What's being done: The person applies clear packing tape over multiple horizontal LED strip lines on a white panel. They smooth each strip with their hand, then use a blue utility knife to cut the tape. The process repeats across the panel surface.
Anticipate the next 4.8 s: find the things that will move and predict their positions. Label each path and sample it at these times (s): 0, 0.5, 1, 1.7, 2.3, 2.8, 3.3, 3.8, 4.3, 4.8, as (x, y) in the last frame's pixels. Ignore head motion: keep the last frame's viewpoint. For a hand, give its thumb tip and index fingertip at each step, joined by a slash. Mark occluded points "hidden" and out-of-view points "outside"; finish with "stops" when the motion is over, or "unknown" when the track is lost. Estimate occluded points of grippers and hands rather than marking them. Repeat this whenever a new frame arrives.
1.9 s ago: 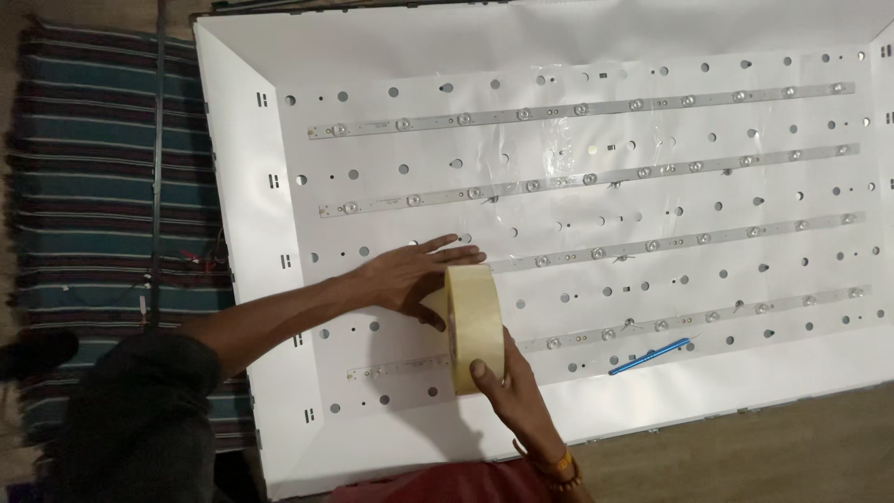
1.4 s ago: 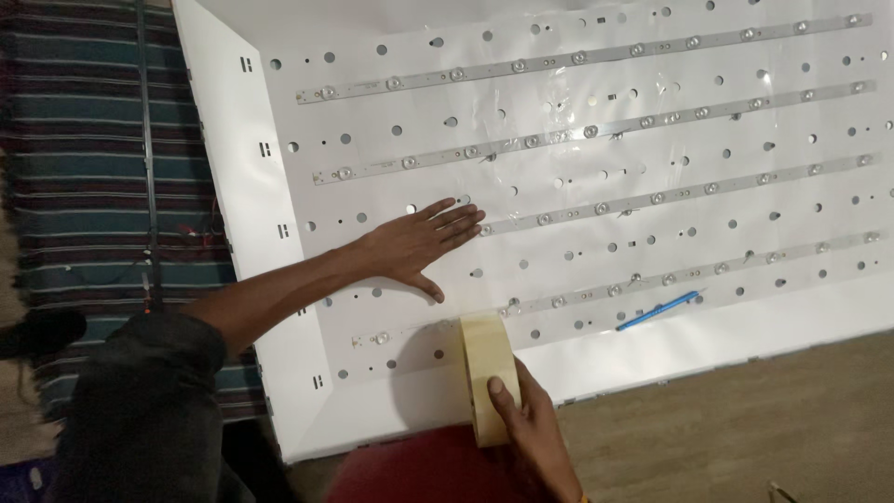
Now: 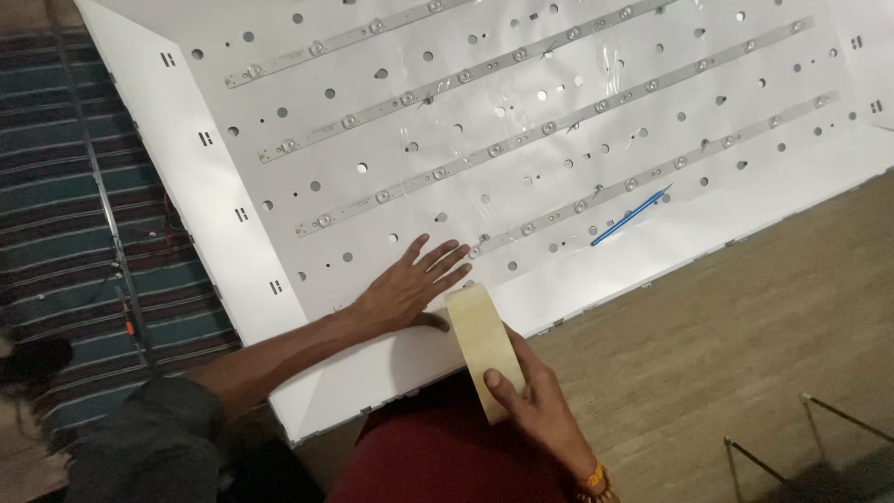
clear packing tape roll: (486, 352) (479, 363) (470, 373) (474, 365) (468, 373) (471, 370) (465, 377) (472, 376) (456, 371) (499, 344)
blue utility knife: (631, 215) (631, 215) (639, 231) (569, 203) (479, 229) (481, 254) (501, 257) (437, 251) (452, 283) (462, 293)
left hand: (443, 336)/(464, 266) (428, 303)/(449, 303) (432, 308)/(455, 309) (435, 300)/(458, 303) (429, 308)/(453, 307) (430, 308)/(456, 306) (427, 309)/(454, 308) (432, 313)/(458, 311) (386, 287)/(417, 276) (454, 268)/(481, 263)
right hand: (485, 369)/(496, 321) (487, 389)/(484, 351) (608, 239)/(624, 237) (546, 216)/(541, 208) (462, 244)/(469, 241) (483, 259)/(472, 249) (502, 249)/(497, 256) (447, 257)/(445, 254) (471, 294)/(466, 287) (504, 280)/(498, 270)

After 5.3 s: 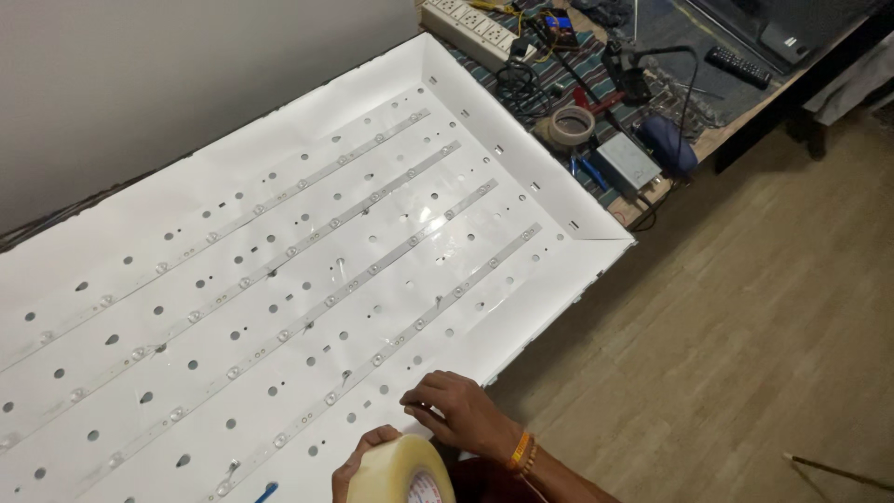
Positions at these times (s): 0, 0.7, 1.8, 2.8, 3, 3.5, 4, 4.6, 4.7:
clear packing tape roll: (401, 483) (447, 376) (451, 330) (477, 310) (461, 311) (423, 277) (427, 281) (422, 288) (419, 290)
left hand: (350, 433)/(385, 421) (395, 357)/(422, 349) (414, 318)/(425, 313) (412, 251)/(414, 255) (348, 174)/(348, 176) (303, 134)/(297, 136) (318, 152)/(304, 143) (371, 228)/(371, 192) (376, 242)/(379, 200)
right hand: (410, 411)/(409, 402) (459, 326)/(455, 321) (487, 299)/(480, 301) (502, 319)/(490, 307) (478, 316)/(472, 309) (423, 279)/(423, 281) (422, 278)/(425, 283) (416, 279)/(420, 288) (413, 281)/(418, 291)

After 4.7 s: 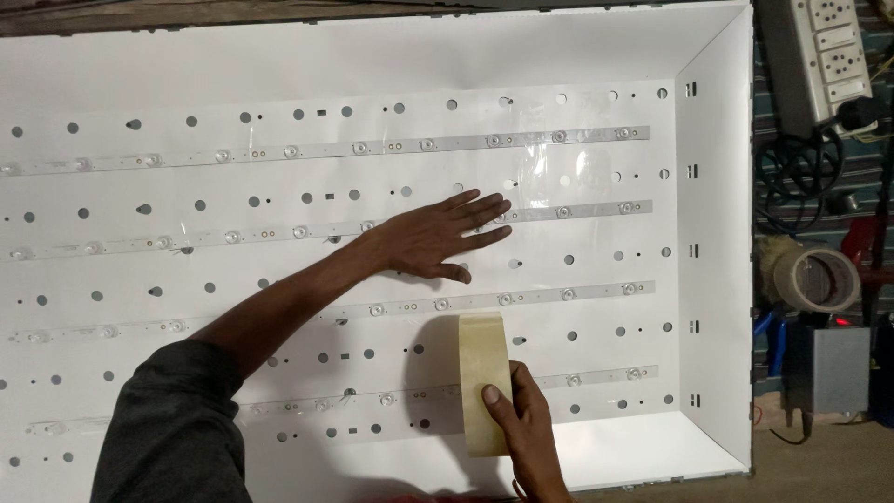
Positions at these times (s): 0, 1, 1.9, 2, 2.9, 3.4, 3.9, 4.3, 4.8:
clear packing tape roll: (485, 384) (493, 379) (495, 372) (498, 374) (495, 347) (466, 370) (475, 371) (489, 416) (491, 415)
left hand: (471, 283)/(506, 224) (482, 285)/(515, 247) (483, 282)/(511, 237) (480, 239)/(497, 195) (484, 269)/(503, 230) (484, 289)/(504, 246) (483, 292)/(501, 251) (475, 320)/(494, 279) (467, 351)/(489, 316)
right hand: (485, 384)/(482, 369) (496, 382)/(490, 367) (504, 368)/(495, 354) (504, 368)/(495, 355) (496, 354)/(491, 339) (481, 412)/(485, 373) (468, 444)/(485, 391) (488, 451)/(498, 409) (498, 440)/(505, 408)

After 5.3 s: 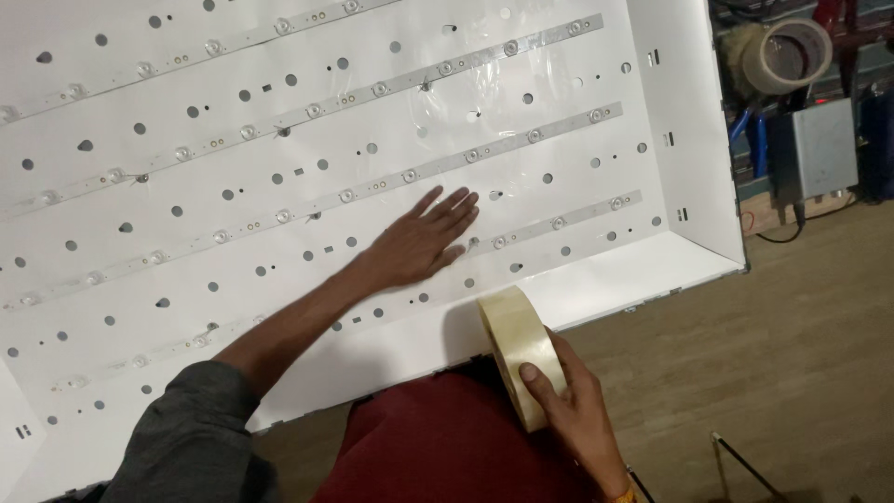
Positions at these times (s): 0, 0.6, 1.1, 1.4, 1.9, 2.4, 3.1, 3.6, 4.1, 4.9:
clear packing tape roll: (522, 358) (518, 350) (519, 353) (520, 353) (519, 354) (522, 350) (524, 349) (517, 341) (524, 351) (527, 333)
left hand: (466, 262)/(480, 218) (483, 313)/(509, 265) (477, 315)/(509, 264) (477, 314)/(510, 265) (482, 264)/(485, 239) (478, 259)/(483, 250) (486, 258)/(485, 250) (483, 270)/(486, 221) (462, 275)/(482, 242) (486, 285)/(502, 244)

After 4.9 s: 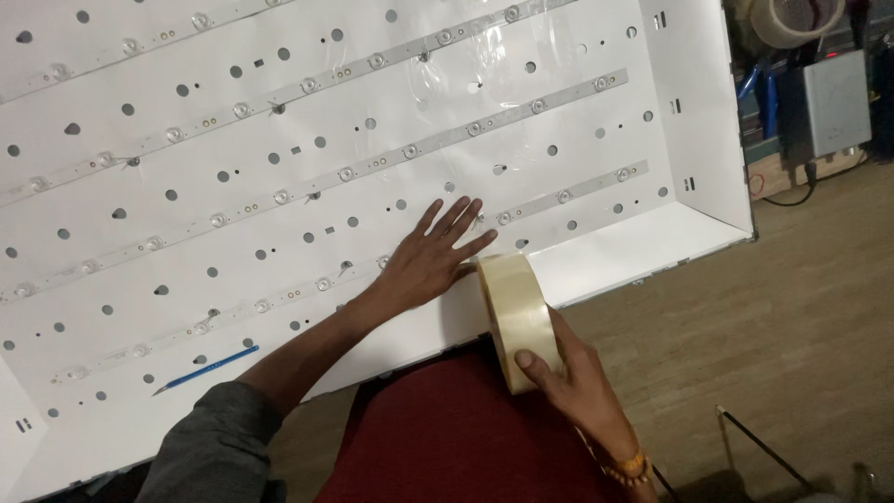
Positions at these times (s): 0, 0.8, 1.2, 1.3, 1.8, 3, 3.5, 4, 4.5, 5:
clear packing tape roll: (520, 323) (538, 354) (518, 384) (516, 388) (539, 368) (532, 365) (531, 370) (531, 371) (511, 383) (522, 369)
blue utility knife: (207, 369) (207, 369) (207, 369) (207, 369) (207, 369) (516, 246) (512, 254) (485, 231) (446, 223) (579, 221)
left hand: (478, 273)/(494, 231) (477, 268)/(485, 231) (471, 311)/(488, 314) (474, 314)/(495, 325) (488, 301)/(512, 312) (481, 299)/(507, 306) (476, 300)/(502, 301) (476, 305)/(501, 304) (457, 322)/(485, 312) (471, 311)/(493, 299)
right hand: (519, 347)/(530, 304) (555, 366)/(554, 342) (539, 404)/(538, 362) (552, 388)/(543, 360) (270, 344)/(265, 334) (529, 240)/(520, 230) (519, 250)/(521, 246) (483, 245)/(487, 248) (458, 236)/(463, 249) (581, 223)/(581, 212)

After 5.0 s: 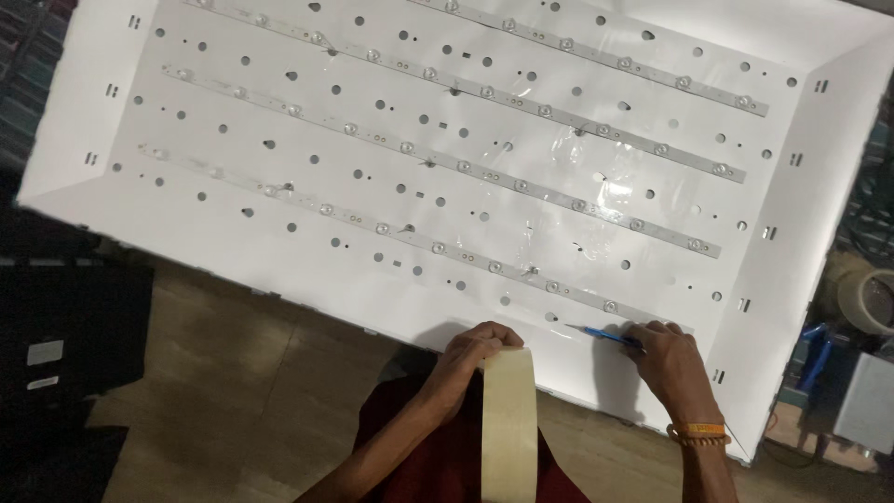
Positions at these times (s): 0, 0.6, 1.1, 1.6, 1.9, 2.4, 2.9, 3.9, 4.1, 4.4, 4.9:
clear packing tape roll: (508, 426) (529, 415) (482, 389) (489, 365) (440, 309) (424, 153) (418, 136) (400, 244) (410, 258) (405, 261) (406, 252)
left hand: (497, 346)/(516, 351) (514, 330)/(531, 335) (467, 297)/(471, 297) (496, 216)/(496, 215) outside outside outside (469, 75)/(499, 51) (468, 89)/(497, 60) (440, 143)/(481, 115) (434, 158)/(477, 129)
right hand: (616, 343)/(620, 334) (548, 455)/(546, 401) (488, 425)/(505, 379) (478, 390)/(503, 356) (419, 341)/(466, 305) (413, 134)/(436, 141) (407, 114)/(437, 127) (390, 237)/(425, 236) (396, 257)/(424, 257) (395, 256)/(424, 256) (398, 247)/(421, 251)

